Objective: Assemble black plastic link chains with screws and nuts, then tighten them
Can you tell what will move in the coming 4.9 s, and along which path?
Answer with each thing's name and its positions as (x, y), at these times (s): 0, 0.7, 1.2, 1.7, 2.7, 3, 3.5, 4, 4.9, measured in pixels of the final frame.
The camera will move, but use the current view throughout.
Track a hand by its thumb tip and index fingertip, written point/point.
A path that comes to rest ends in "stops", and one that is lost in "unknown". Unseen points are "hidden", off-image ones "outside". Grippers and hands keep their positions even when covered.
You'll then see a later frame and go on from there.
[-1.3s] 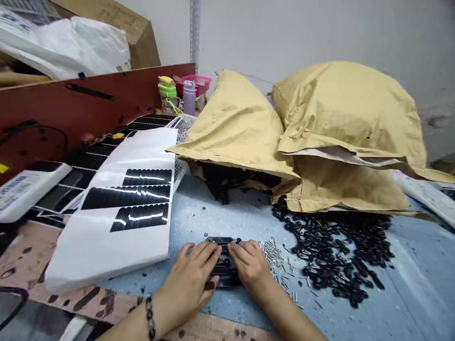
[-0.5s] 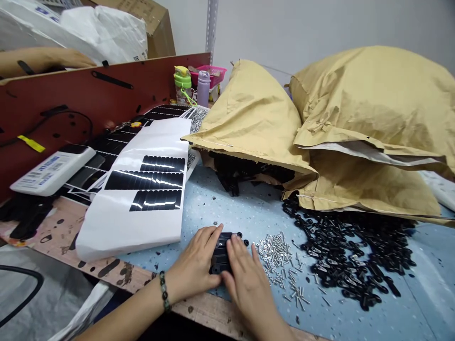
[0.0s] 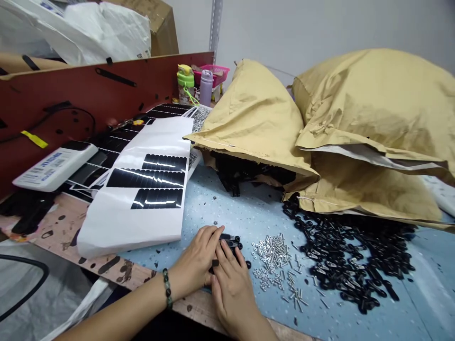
bunch of black plastic links: (223, 251) (221, 254) (222, 254) (226, 270) (221, 260) (219, 267) (220, 257) stops
left hand: (207, 265)/(227, 227) (221, 283)/(220, 225) (219, 268)/(227, 229) (225, 276)/(232, 271) (216, 283)/(226, 231) (222, 313)/(222, 231) (200, 306)/(218, 288) (211, 308)/(225, 282) (210, 303)/(223, 282)
right hand: (216, 275)/(209, 250) (226, 278)/(225, 249) (231, 261)/(224, 240) (275, 272)/(264, 234) (229, 253)/(221, 238) (236, 277)/(236, 288) (236, 269)/(240, 280) (235, 268)/(240, 282) (246, 279)/(242, 269)

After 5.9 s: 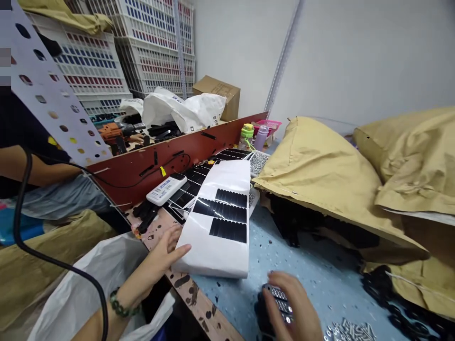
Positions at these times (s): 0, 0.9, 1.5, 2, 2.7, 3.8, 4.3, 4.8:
bunch of black plastic links: (274, 309) hidden hidden hidden (277, 321) stops
white sheet of black stickers: (220, 216) (213, 219) (214, 223) (213, 225) (214, 219) stops
bunch of black sticker strips: (225, 229) (222, 235) (220, 238) (224, 238) (255, 296) hidden hidden hidden
left hand: (188, 240)/(183, 223) (196, 246)/(203, 240) (193, 250)/(203, 238) (184, 246)/(188, 226) (247, 296)/(265, 292) outside/(279, 327) (264, 339)/(285, 329) (255, 333)/(273, 314)
right hand: (261, 280)/(258, 269) (209, 236)/(207, 229) (214, 237)/(209, 229) (219, 217)/(222, 230) (265, 301)/(257, 291) (291, 320)/outside (287, 337)/(287, 322) (287, 308)/(292, 328)

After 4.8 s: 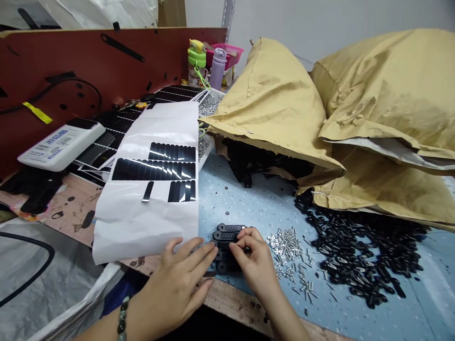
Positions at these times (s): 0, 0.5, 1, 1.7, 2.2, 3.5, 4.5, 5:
single black sticker strip: (148, 191) (148, 191) (148, 191) (148, 191) (148, 191) (200, 232) (231, 229) (229, 230)
left hand: (204, 271)/(221, 251) (207, 270)/(224, 248) (207, 260)/(219, 227) (209, 261)/(228, 241) (214, 255)/(228, 239) (171, 228)/(196, 224) (216, 252)/(228, 230) (219, 249)/(231, 230)
right hand: (234, 241)/(237, 254) (230, 242)/(236, 250) (232, 252)/(230, 260) (236, 232)/(236, 245) (237, 235)/(244, 232) (201, 230)/(198, 203) (238, 224)/(236, 229) (238, 225)/(235, 229)

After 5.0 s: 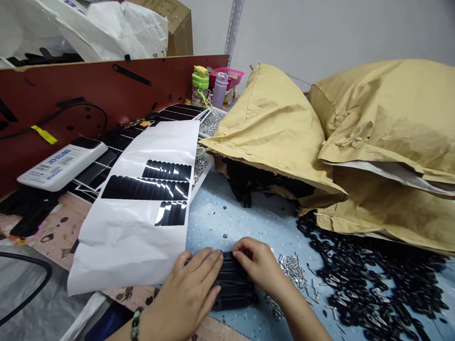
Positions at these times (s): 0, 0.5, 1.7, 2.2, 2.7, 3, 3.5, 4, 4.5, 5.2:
bunch of black plastic links: (234, 281) (233, 279) (206, 285) hidden hidden hidden hidden hidden hidden hidden
handful of black plastic link pieces: hidden hidden hidden (251, 200) (265, 234) (316, 257) stops
black plastic link: hidden hidden hidden hidden hidden hidden (274, 253) (292, 288) (288, 302) (269, 274)
left hand: (215, 281)/(229, 259) (228, 310)/(232, 250) (183, 329)/(192, 272) unknown
right hand: (236, 252)/(234, 257) (248, 272)/(254, 243) (270, 326)/(271, 285) (237, 197)/(252, 181) (244, 229)/(239, 212) (286, 239)/(281, 225) (315, 232)/(304, 229) (285, 275)/(273, 260) (278, 282)/(275, 280) (267, 277)/(266, 280)

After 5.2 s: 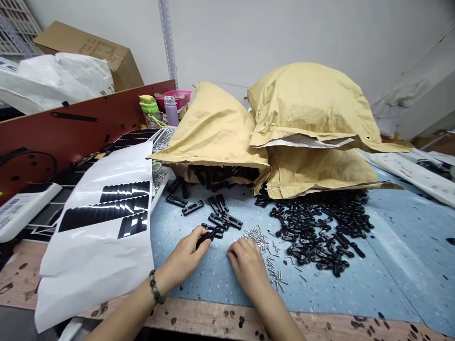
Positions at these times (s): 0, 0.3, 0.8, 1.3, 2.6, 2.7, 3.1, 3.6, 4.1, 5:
black plastic link: (205, 238) (226, 240) (222, 245) (221, 265) (213, 266) stops
black plastic link: hidden hidden hidden (213, 231) (225, 226) (226, 226) (214, 224) (230, 249) (220, 257) (218, 253)
left hand: (209, 237)/(210, 240) (226, 241)/(232, 237) (221, 247)/(229, 243) (215, 261)/(224, 261) (231, 231)/(232, 228) (230, 230)/(229, 231) (219, 228)/(218, 230) (225, 246)/(234, 245) (214, 254)/(225, 253) (226, 221)/(226, 216)
right hand: (233, 252)/(232, 255) (241, 255)/(242, 257) (245, 255)/(239, 250) (237, 250)/(232, 242) (238, 227)/(233, 228) (237, 228)/(233, 228) (233, 242)/(231, 246) (239, 255)/(233, 249) (235, 234)/(231, 221) (229, 214)/(225, 209)

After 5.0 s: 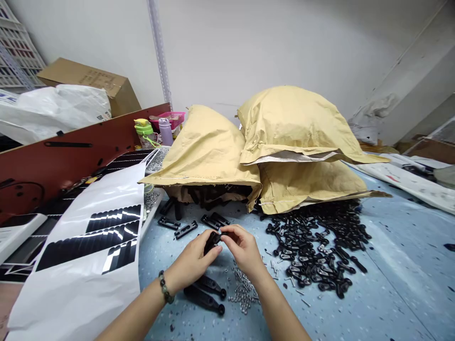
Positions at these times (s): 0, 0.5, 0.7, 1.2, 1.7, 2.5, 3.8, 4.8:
black plastic link: (212, 242) (213, 247) (230, 270) (219, 269) (210, 275) stops
black plastic link: hidden hidden (206, 241) (206, 241) (208, 245) (213, 236) (214, 235) (221, 259)
left hand: (220, 245)/(221, 239) (214, 250)/(217, 249) (225, 267)/(232, 267) (217, 265)/(224, 266) (202, 249)/(211, 237) (221, 237)/(221, 235) (215, 234)/(220, 231) (211, 253)/(221, 255)
right hand: (223, 237)/(219, 232) (232, 265)/(231, 268) (241, 271)/(234, 263) (231, 278)/(223, 276) (222, 244)/(218, 233) (227, 233)/(220, 234) (227, 250)/(224, 253) (227, 263)/(223, 263)

